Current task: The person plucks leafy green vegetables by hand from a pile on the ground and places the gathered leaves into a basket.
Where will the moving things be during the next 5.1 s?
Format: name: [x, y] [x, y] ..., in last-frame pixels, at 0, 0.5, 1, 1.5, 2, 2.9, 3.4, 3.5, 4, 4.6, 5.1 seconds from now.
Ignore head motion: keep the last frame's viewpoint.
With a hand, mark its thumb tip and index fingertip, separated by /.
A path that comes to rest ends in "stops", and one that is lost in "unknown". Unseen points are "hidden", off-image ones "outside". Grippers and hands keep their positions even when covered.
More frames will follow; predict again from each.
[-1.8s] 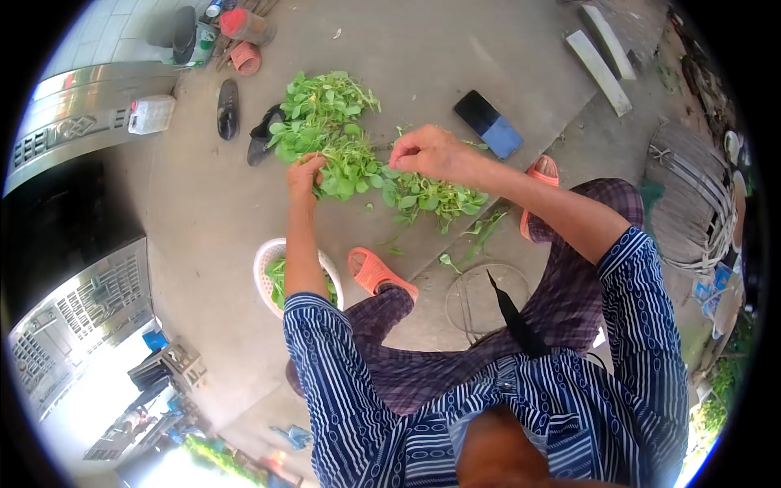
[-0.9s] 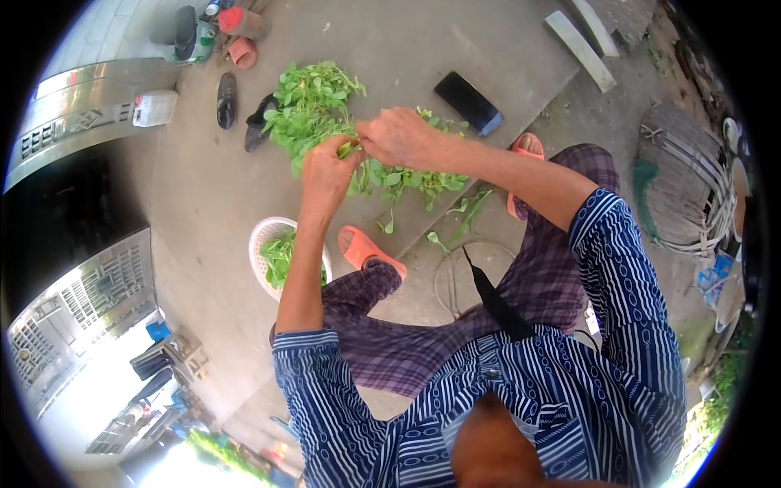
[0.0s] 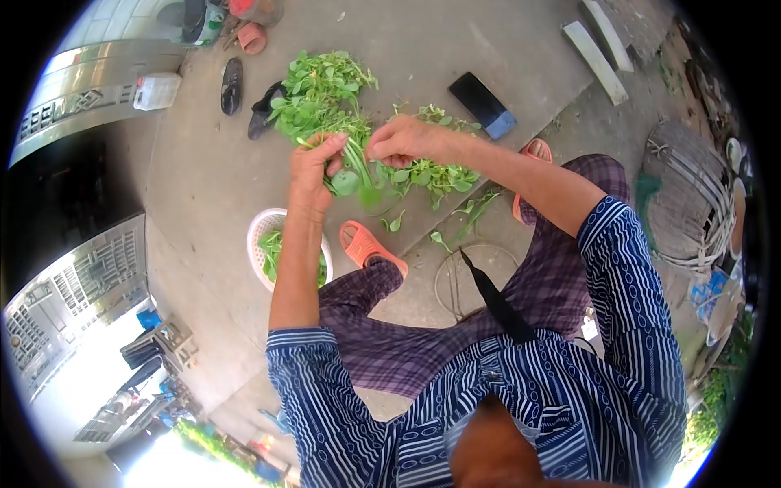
small bunch of broad leafy greens: [353, 172] [356, 173] [354, 161] [362, 160] [355, 152] [343, 149] [332, 155] [337, 153] [384, 163] [292, 251] [292, 251]
left hand: [343, 136]/[339, 138] [340, 134]/[338, 137] [318, 129]/[324, 130] [335, 127]/[352, 125] [324, 131]/[335, 120] [321, 119]/[326, 117] [315, 124]/[321, 120] [322, 125]/[328, 121] [384, 133]/[384, 128] [293, 202]/[288, 198] [337, 141]/[334, 138]
right hand: [371, 156]/[374, 163] [375, 146]/[383, 156] [375, 137]/[374, 141] [368, 143]/[376, 154] [377, 124]/[372, 135] [383, 134]/[390, 134] [401, 129]/[403, 122] [398, 118]/[404, 117] [377, 119]/[367, 128] [378, 127]/[374, 132] [386, 131]/[380, 141]

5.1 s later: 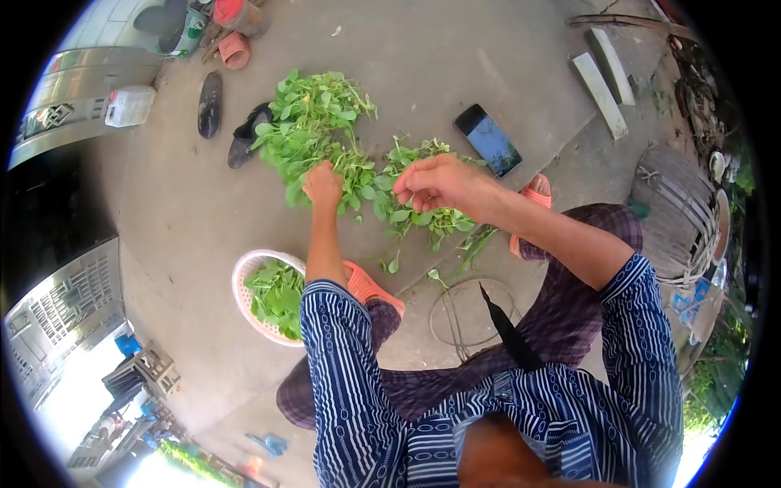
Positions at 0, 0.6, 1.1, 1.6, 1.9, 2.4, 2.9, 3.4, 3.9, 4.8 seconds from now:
thin-stemmed leafy green sprigs: [332, 181] [352, 200] [382, 230] [386, 243] [386, 245] [376, 237] [371, 234] [336, 220] [364, 230] [393, 191]
left hand: [331, 175]/[328, 172] [338, 178]/[337, 177] [370, 202]/[374, 198] [389, 226]/[392, 224] [388, 228]/[391, 226] [366, 209]/[372, 202] [355, 198]/[358, 189] [312, 189]/[311, 187] [341, 189]/[335, 183] [408, 196]/[399, 194]
right hand: [409, 183]/[400, 194] [417, 167]/[409, 166] [397, 204]/[391, 197] [403, 227]/[401, 217] [403, 222]/[406, 222] [401, 216]/[392, 214] [398, 213]/[402, 212] [406, 188]/[410, 189] [406, 164]/[392, 166] [407, 150]/[393, 154]

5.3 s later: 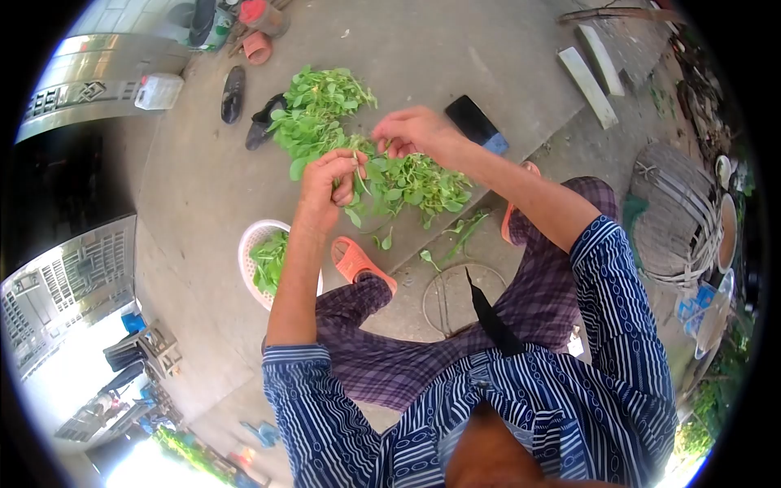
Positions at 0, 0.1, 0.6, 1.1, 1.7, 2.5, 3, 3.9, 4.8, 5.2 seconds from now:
thin-stemmed leafy green sprigs: [360, 187] [361, 187] [359, 177] [369, 181] [367, 192] [362, 190] [340, 178] [367, 187] stops
left hand: [353, 162]/[361, 159] [356, 163]/[364, 160] [356, 159]/[352, 152] [366, 171]/[366, 166] [362, 167]/[362, 159] [356, 163]/[351, 160] [342, 151]/[344, 147] [373, 172]/[372, 168] [347, 150]/[358, 145] [350, 151]/[358, 149]
right hand: [383, 130]/[376, 137] [377, 139]/[374, 146] [379, 156]/[383, 158] [380, 164]/[383, 165] [397, 99]/[396, 107] [400, 102]/[391, 111] [369, 151]/[369, 162] [383, 166]/[391, 164] [369, 160]/[367, 163] [375, 159]/[376, 159]

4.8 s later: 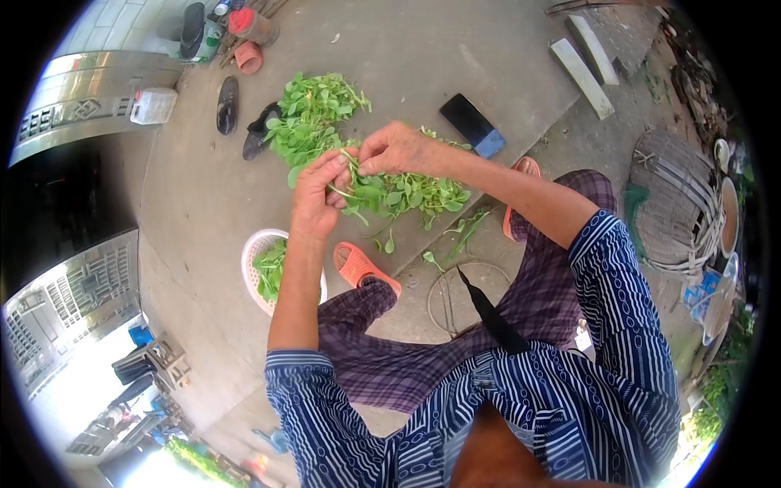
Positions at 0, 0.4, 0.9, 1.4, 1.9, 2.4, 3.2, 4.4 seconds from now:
thin-stemmed leafy green sprigs: [361, 192] [362, 196] [349, 187] [338, 177] [345, 180] [327, 186] [271, 268] hidden
thick bunch of leafy greens: hidden hidden hidden hidden hidden hidden [320, 174] [302, 176]
left hand: [341, 159]/[351, 153] [344, 160]/[352, 157] [317, 159]/[322, 155] [317, 159]/[317, 155] [318, 155]/[321, 151] [296, 165]/[301, 160] [306, 201]/[307, 204] [289, 168]/[287, 157]
right hand: [363, 168]/[362, 171] [370, 166]/[370, 166] [387, 149]/[383, 139] [358, 194]/[355, 173] [362, 191]/[364, 184] [377, 190]/[373, 186] [420, 183]/[419, 178] [411, 170]/[410, 166]

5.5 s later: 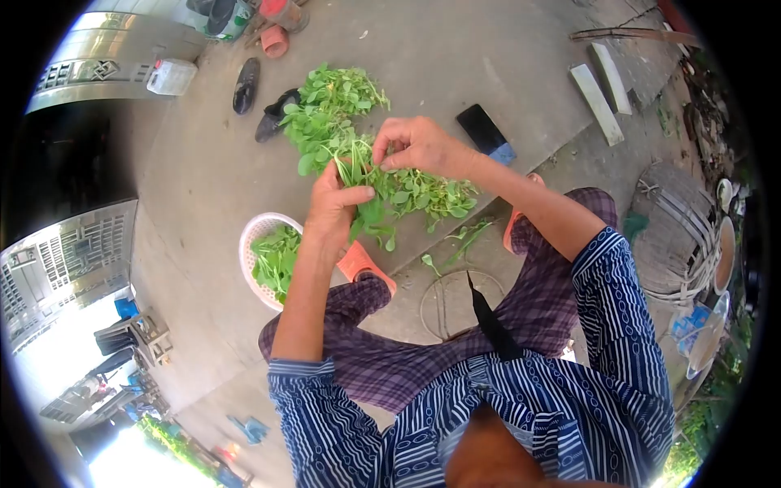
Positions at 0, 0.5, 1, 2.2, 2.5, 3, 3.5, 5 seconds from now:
thick bunch of leafy greens: [364, 193] [381, 200] [344, 182] [363, 190] [362, 191] [369, 183] [373, 179] [353, 180]
left hand: [373, 191]/[361, 158] [370, 172]/[372, 166] [333, 163]/[329, 155] [358, 166]/[345, 163] [359, 164]/[348, 157] [383, 173]/[367, 155] [380, 167]/[368, 155] [353, 161]/[341, 151]
right hand: [386, 169]/[381, 158] [390, 174]/[386, 171] [400, 159]/[396, 152] [393, 163]/[394, 156] [394, 161]/[399, 153] [393, 166]/[391, 156] [397, 169]/[388, 151] [412, 171]/[409, 163]

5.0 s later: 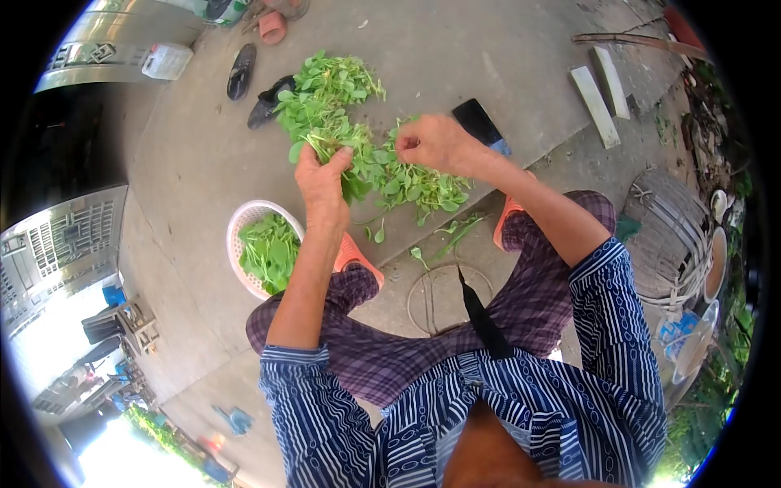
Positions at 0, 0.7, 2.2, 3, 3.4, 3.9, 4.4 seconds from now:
thick bunch of leafy greens: [347, 168] [369, 179] [356, 170] [364, 165] [363, 178] [362, 170] [366, 166]
left hand: [348, 149]/[335, 138] [361, 151]/[349, 138] [360, 148]/[345, 136] [384, 163]/[366, 136] [369, 153]/[353, 134] [376, 153]/[355, 129] [374, 164]/[360, 135]
right hand: [408, 161]/[405, 153] [384, 174]/[385, 165] [404, 141]/[401, 128] [391, 155]/[394, 152] [400, 136]/[396, 142] [380, 160]/[382, 159] [399, 164]/[407, 167]

